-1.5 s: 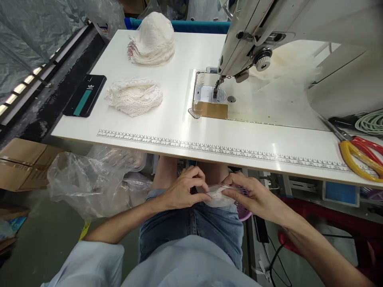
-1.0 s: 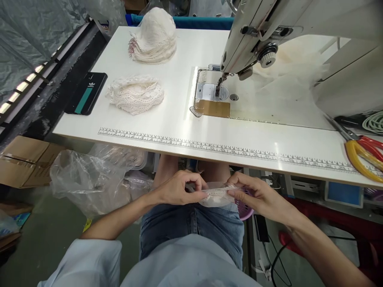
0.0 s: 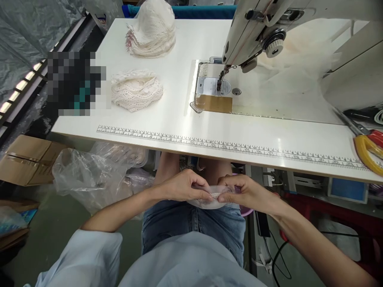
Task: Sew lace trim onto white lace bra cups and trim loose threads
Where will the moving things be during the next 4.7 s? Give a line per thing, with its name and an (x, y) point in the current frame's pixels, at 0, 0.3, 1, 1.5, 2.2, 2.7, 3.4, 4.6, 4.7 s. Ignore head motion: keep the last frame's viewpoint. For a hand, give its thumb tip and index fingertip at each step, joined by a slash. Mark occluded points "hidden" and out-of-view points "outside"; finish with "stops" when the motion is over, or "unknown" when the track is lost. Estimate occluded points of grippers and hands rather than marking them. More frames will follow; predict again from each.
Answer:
white lace and mesh cup piece: (211, 198) (213, 196) (213, 195) (208, 196) (207, 196) (204, 195) (202, 195) (199, 183) (205, 182)
left hand: (213, 201)/(211, 199) (204, 202)/(206, 199) (211, 203)/(211, 200) (206, 205)/(207, 201) (203, 200)/(202, 198) (200, 199)/(200, 197) (199, 197)/(198, 194) (200, 213)/(208, 205) (207, 215)/(214, 204)
right hand: (219, 200)/(222, 201) (221, 195)/(222, 198) (215, 194)/(220, 199) (214, 198)/(217, 200) (211, 199)/(213, 200) (211, 199)/(210, 199) (213, 197)/(211, 201) (221, 182)/(215, 184) (221, 182)/(215, 185)

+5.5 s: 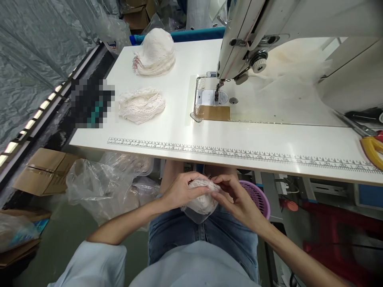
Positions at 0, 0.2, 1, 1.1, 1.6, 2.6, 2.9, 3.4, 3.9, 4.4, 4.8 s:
white lace and mesh cup piece: (202, 199) (201, 202) (225, 168) (234, 168) (231, 190) (230, 209) (231, 201) (224, 192) (227, 194) (225, 198) (228, 202)
white lace and mesh cup piece: hidden hidden (157, 144) (148, 120) (149, 111) stops
left hand: (211, 189)/(211, 183) (212, 191)/(214, 177) (172, 103)/(170, 110) (161, 88)/(161, 92) (250, 184)/(229, 180) (240, 197)/(233, 203) (235, 187)/(237, 194) (232, 189)/(226, 188) (230, 191)/(227, 187) (228, 194)/(228, 192) (229, 196)/(229, 193)
right hand: (214, 193)/(213, 184) (216, 189)/(216, 190) (251, 149)/(247, 155) (250, 148)/(245, 153) (256, 180)/(250, 182) (271, 206)/(261, 201) (236, 198)/(233, 192) (235, 189)/(230, 193) (238, 187)/(231, 190) (234, 195)/(230, 201) (234, 199)/(229, 197)

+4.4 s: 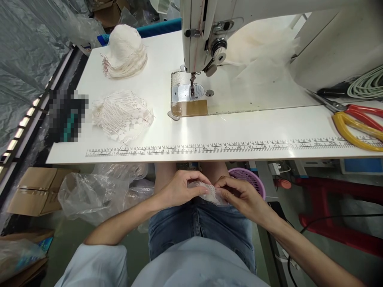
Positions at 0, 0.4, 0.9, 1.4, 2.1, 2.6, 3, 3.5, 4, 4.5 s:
left hand: (211, 190)/(212, 187) (212, 191)/(213, 188) (214, 194)/(214, 190) (207, 197)/(211, 184) (194, 190)/(200, 195) (189, 193)/(190, 194) (209, 194)/(208, 190) (208, 187)/(204, 192) (209, 196)/(205, 191) (205, 191)/(205, 193)
right hand: (217, 189)/(215, 195) (218, 193)/(214, 192) (238, 186)/(234, 183) (213, 199)/(213, 201) (212, 196)/(217, 203) (217, 190)/(220, 197) (212, 193)/(216, 199) (209, 194)/(212, 198) (209, 194)/(212, 197) (210, 193)/(207, 185)

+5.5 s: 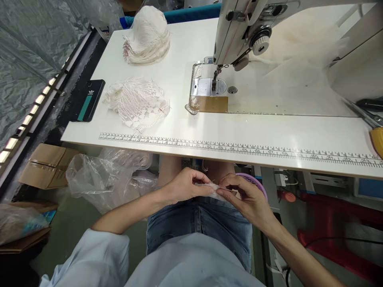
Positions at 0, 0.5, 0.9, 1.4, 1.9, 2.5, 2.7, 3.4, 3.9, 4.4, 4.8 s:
white lace and mesh cup piece: (214, 191) (215, 192) (215, 192) (215, 193) (215, 192) (215, 192) (215, 192) (219, 191) (212, 174) (190, 119) (193, 117)
left hand: (217, 190)/(215, 191) (217, 192)/(214, 192) (217, 192)/(215, 192) (217, 191)/(214, 192) (217, 192)/(215, 192) (215, 193)/(216, 190) (216, 189)/(214, 190) (211, 182)/(212, 186) (209, 153)/(207, 156) (211, 91)/(208, 97) (211, 90)/(210, 97)
right hand: (220, 190)/(219, 190) (222, 191)/(217, 193) (221, 192)/(216, 191) (222, 189)/(219, 192) (222, 190)/(220, 192) (219, 189)/(219, 186) (220, 189)/(220, 185) (221, 195)/(226, 202) (224, 172)/(234, 185) (229, 112)/(229, 125) (228, 102)/(211, 104)

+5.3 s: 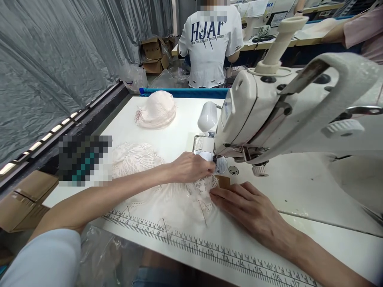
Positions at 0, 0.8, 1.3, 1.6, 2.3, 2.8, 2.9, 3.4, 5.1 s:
white lace and mesh cup piece: (191, 201) (196, 201) (198, 185) (199, 180) (201, 181) (203, 179) (203, 179) (204, 178) hidden
left hand: (211, 170)/(209, 173) (205, 179)/(206, 180) (207, 173)/(208, 171) (204, 168)/(210, 164) (205, 172)/(205, 180) (203, 172)/(207, 178) (204, 174)/(211, 177) (205, 177)/(207, 181) (255, 237)/(235, 220)
right hand: (228, 202)/(211, 197) (230, 197)/(208, 192) (224, 197)/(212, 183) (224, 197)/(211, 183) (223, 195)/(215, 181) stops

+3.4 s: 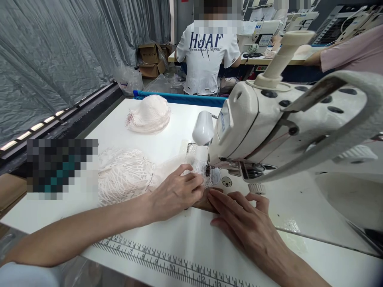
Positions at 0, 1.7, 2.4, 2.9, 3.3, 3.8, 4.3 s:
white lace and mesh cup piece: (196, 190) hidden hidden hidden hidden hidden outside
white lace and mesh cup piece: (125, 175) (125, 175) (127, 199) hidden outside outside outside
left hand: (197, 189)/(199, 193) (254, 273)/(230, 246) (157, 171)/(155, 166) unknown

